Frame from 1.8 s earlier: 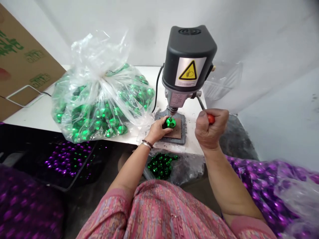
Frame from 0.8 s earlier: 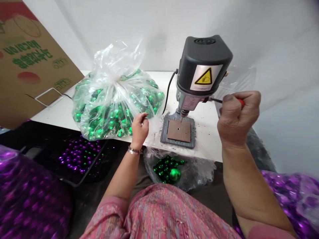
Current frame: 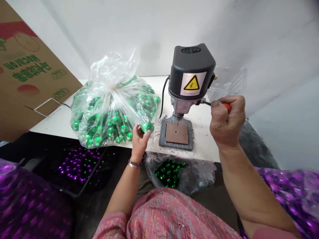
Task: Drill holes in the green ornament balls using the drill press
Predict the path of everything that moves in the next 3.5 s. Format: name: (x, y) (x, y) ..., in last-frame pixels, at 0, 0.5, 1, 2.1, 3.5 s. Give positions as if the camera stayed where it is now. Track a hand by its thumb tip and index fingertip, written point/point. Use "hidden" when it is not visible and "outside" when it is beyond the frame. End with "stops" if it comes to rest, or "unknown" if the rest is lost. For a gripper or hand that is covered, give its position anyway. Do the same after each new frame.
shiny green ornament ball: (147, 127) (165, 139) (171, 129) (175, 128) (176, 129)
drill press lever with red knob: (226, 108) (225, 108) (227, 94) (225, 104) (228, 107)
left hand: (148, 129)/(140, 123) (168, 144)/(160, 134) (173, 133)/(169, 125) (178, 134)/(174, 122) (179, 136)/(176, 125)
right hand: (215, 101)/(217, 106) (215, 101)/(216, 107) (212, 86)/(220, 96) (212, 94)/(217, 101) (217, 102)/(216, 108)

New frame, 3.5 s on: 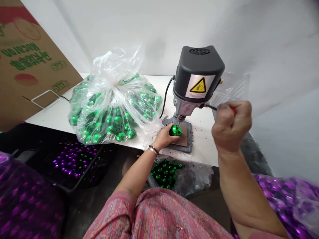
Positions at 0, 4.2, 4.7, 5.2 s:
drill press lever with red knob: (232, 112) (237, 76) stops
tied clear plastic bag of green balls: (115, 106) hidden hidden (128, 129)
right hand: (221, 107)/(220, 112) (219, 76)/(214, 82) (197, 115)/(195, 118) (150, 134)/(146, 122)

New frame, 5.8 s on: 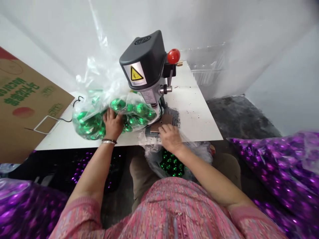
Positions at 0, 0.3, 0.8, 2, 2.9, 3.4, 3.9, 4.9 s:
tied clear plastic bag of green balls: (114, 113) (119, 108) (122, 111) (122, 113) (121, 114) (121, 116) stops
left hand: (124, 119)/(122, 111) (123, 110)/(122, 106) (142, 130)/(140, 122) (160, 116)/(162, 111) (158, 106)/(159, 107) (159, 109)/(161, 106) (158, 108)/(161, 105) (161, 110)/(162, 107)
right hand: (158, 133)/(157, 128) (164, 133)/(165, 126) (173, 127)/(172, 122) (169, 104)/(164, 98) (169, 107)/(164, 107) (168, 114)/(166, 115) (164, 106)/(165, 107) (168, 111)/(167, 110)

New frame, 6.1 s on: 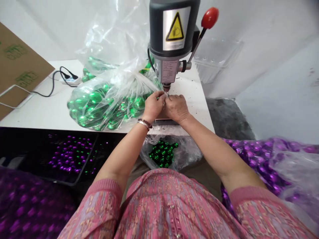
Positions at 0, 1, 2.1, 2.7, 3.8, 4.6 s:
tied clear plastic bag of green balls: (111, 98) (115, 99) (118, 95) (118, 106) stops
left hand: (163, 95)/(166, 94) (155, 104)/(160, 98) (132, 90)/(130, 83) (100, 100)/(101, 100) (161, 95)/(161, 97) (159, 101)/(161, 97)
right hand: (164, 103)/(165, 101) (167, 102)/(163, 101) (143, 107)/(142, 109) (169, 111)/(168, 108) (165, 101)/(161, 97) (162, 107)/(159, 107)

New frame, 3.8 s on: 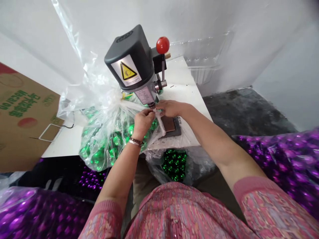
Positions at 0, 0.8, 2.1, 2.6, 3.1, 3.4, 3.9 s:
left hand: (153, 112)/(155, 113) (152, 117)/(154, 113) (153, 111)/(155, 111) (153, 110)/(155, 107) (154, 122)/(155, 116) (154, 111)/(155, 108) (155, 116)/(156, 112)
right hand: (160, 115)/(155, 112) (156, 123)/(155, 122) (158, 120)/(153, 116) (155, 109)/(152, 109) (155, 111)/(156, 112) (159, 115)/(159, 116) (160, 115)/(155, 108)

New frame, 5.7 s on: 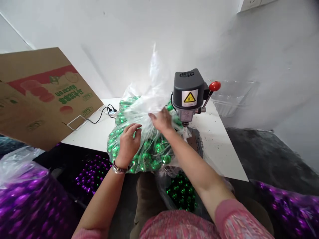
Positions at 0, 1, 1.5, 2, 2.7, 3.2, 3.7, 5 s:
tied clear plastic bag of green balls: (146, 136) (138, 136) (138, 138) (138, 135) (142, 138) (139, 136) stops
left hand: (140, 129)/(143, 126) (171, 132)/(176, 130) (179, 135)/(179, 137) unknown

